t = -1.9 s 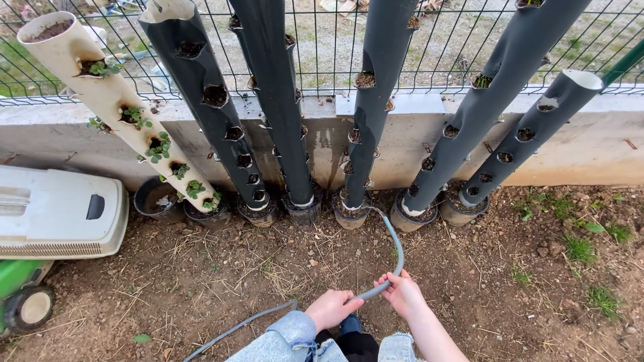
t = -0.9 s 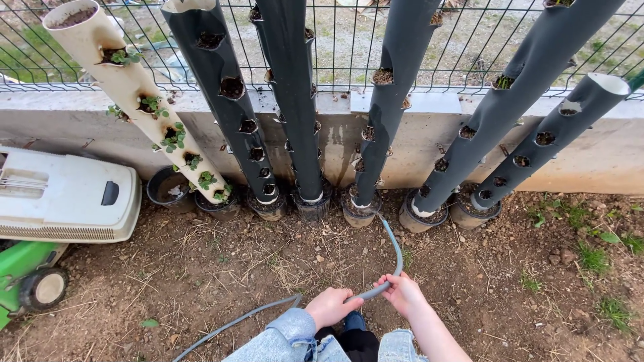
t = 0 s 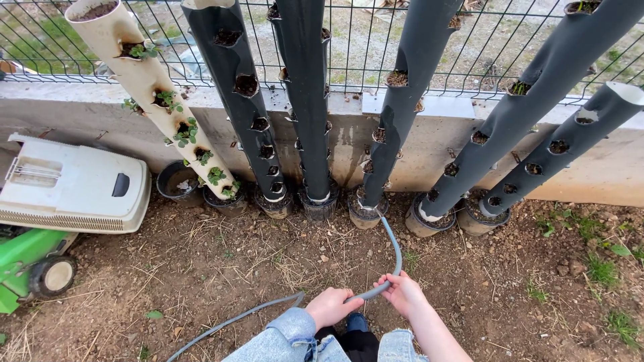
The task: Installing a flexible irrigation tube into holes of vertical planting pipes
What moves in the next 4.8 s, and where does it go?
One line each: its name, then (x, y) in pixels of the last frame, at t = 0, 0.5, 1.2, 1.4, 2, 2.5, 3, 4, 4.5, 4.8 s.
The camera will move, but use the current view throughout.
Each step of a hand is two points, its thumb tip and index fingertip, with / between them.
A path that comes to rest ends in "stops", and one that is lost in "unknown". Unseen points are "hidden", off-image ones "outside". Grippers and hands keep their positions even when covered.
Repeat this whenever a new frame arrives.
right hand: (388, 276)/(402, 271) (385, 274)/(397, 266) (387, 274)/(400, 268) (386, 276)/(399, 269) (393, 280)/(405, 272) (399, 282)/(408, 273) (401, 282)/(412, 272) (396, 280)/(402, 271) stops

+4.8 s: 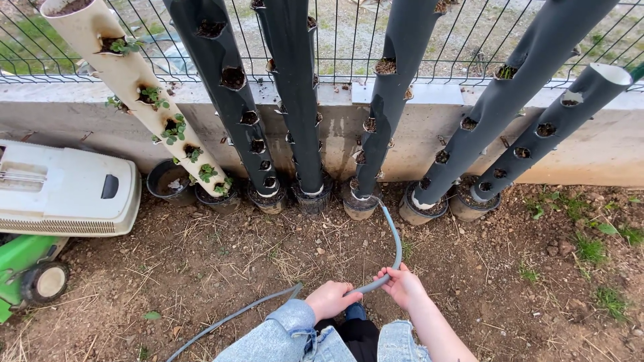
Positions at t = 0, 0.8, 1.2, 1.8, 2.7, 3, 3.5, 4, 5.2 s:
gray flexible hose: (369, 287) (372, 304) (373, 305) (382, 297) (376, 291) (373, 291) (371, 292) (370, 293) (378, 286)
left hand: (361, 295)/(348, 304) (360, 311)/(346, 317) (364, 312)/(350, 320) (374, 308)/(359, 316) (365, 308)/(357, 315) (363, 305)/(355, 312) (361, 305)/(353, 316) (359, 306)/(353, 314) (368, 297)/(361, 303)
right hand: (388, 270)/(402, 263) (391, 288)/(394, 280) (392, 287)/(396, 278) (397, 276)/(399, 264) (392, 270)/(399, 253) (389, 269)/(398, 251) (388, 270)/(400, 252) (388, 270)/(402, 253) (399, 263)/(412, 246)

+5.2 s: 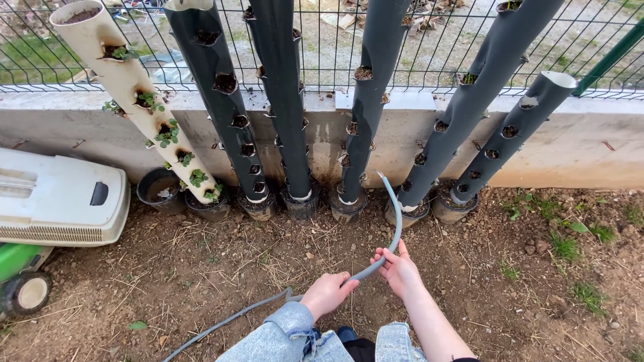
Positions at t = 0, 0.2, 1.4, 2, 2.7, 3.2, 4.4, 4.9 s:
gray flexible hose: (366, 273) (367, 272) (367, 270) (362, 266) (360, 263) (360, 262) (365, 248) (374, 245)
left hand: (356, 281)/(351, 289) (357, 282)/(350, 291) (358, 280)/(352, 287) (351, 276)/(346, 283) (349, 274)/(344, 282) (351, 271)/(345, 278) (356, 256)/(351, 261) (367, 255)/(361, 261)
right hand: (385, 251)/(397, 237) (385, 251)/(399, 238) (386, 249)/(399, 235) (378, 243)/(392, 229) (376, 241)/(391, 226) (378, 239)/(393, 223) (385, 225)/(399, 211) (390, 223)/(399, 208)

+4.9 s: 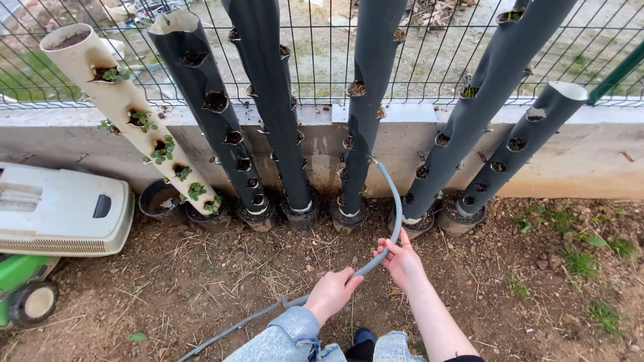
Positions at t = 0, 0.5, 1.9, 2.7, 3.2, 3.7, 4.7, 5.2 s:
gray flexible hose: (369, 265) (380, 265) (387, 263) (380, 260) (373, 259) (371, 258) (382, 249) (388, 242)
left hand: (361, 277)/(355, 282) (374, 278)/(367, 285) (382, 274)/(372, 270) (374, 271)/(364, 265) (366, 271)/(355, 264) (364, 270)/(357, 268) (376, 262)/(368, 259) (381, 255)/(373, 254)
right hand: (387, 242)/(397, 225) (394, 240)/(401, 222) (403, 237)/(409, 219) (395, 232)/(405, 215) (387, 230)/(396, 211) (386, 230)/(395, 210) (400, 219)/(411, 199) (407, 212)/(417, 190)

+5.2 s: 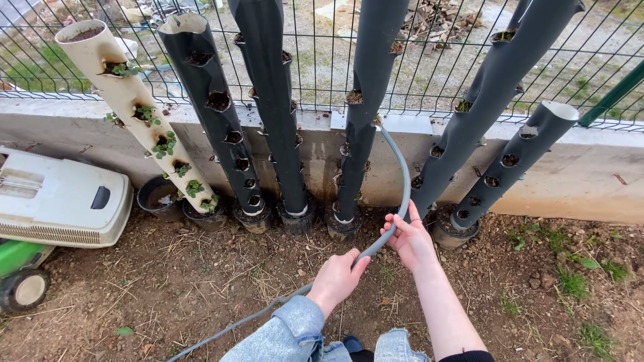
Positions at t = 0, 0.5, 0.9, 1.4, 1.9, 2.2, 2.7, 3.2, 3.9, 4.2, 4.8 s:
gray flexible hose: (375, 246) (378, 245) (378, 245) (375, 243) (371, 240) (369, 237) (367, 232) (367, 232) (375, 226) (385, 218) (395, 193)
left hand: (366, 258)/(359, 257) (370, 256)/(362, 254) (369, 256)/(362, 255) (365, 256)/(359, 261) (362, 253)/(354, 260) (359, 249)/(353, 255) (357, 246)/(350, 251) (358, 245)/(350, 252) (365, 241)/(360, 249) (375, 233)/(369, 242) (385, 210)/(377, 215)
right hand: (395, 218)/(408, 198) (398, 216)/(410, 197) (398, 216)/(411, 197) (394, 214)/(405, 193) (390, 209)/(404, 187) (389, 204)/(405, 182) (386, 202)/(403, 179) (387, 201)/(404, 178) (396, 193)/(410, 169) (407, 184)/(422, 161) (419, 157)/(429, 133)

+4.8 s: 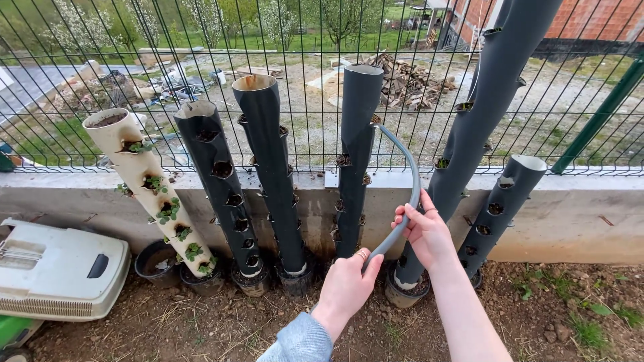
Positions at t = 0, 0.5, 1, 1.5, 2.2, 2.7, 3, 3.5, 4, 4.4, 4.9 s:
gray flexible hose: (388, 241) (390, 236) (390, 235) (396, 224) (400, 169) (396, 156) (395, 153) (397, 155) (395, 154) (392, 153) (374, 155)
left hand: (379, 258)/(373, 264) (382, 250)/(376, 259) (383, 249)/(376, 261) (389, 240)/(381, 247) (394, 188)/(383, 192) (391, 172)/(382, 176) (391, 170)/(380, 175) (388, 171)/(388, 191) (387, 171)/(387, 187) (384, 172)/(387, 189) (361, 172)/(369, 191)
right hand: (407, 207)/(413, 183) (411, 200)/(417, 178) (411, 199)/(418, 176) (417, 182)/(420, 159) (416, 124)/(429, 110) (407, 112)/(414, 101) (404, 112)/(417, 101) (405, 112)/(417, 102) (403, 112)/(413, 102) (401, 112)/(413, 103) (385, 112)/(404, 103)

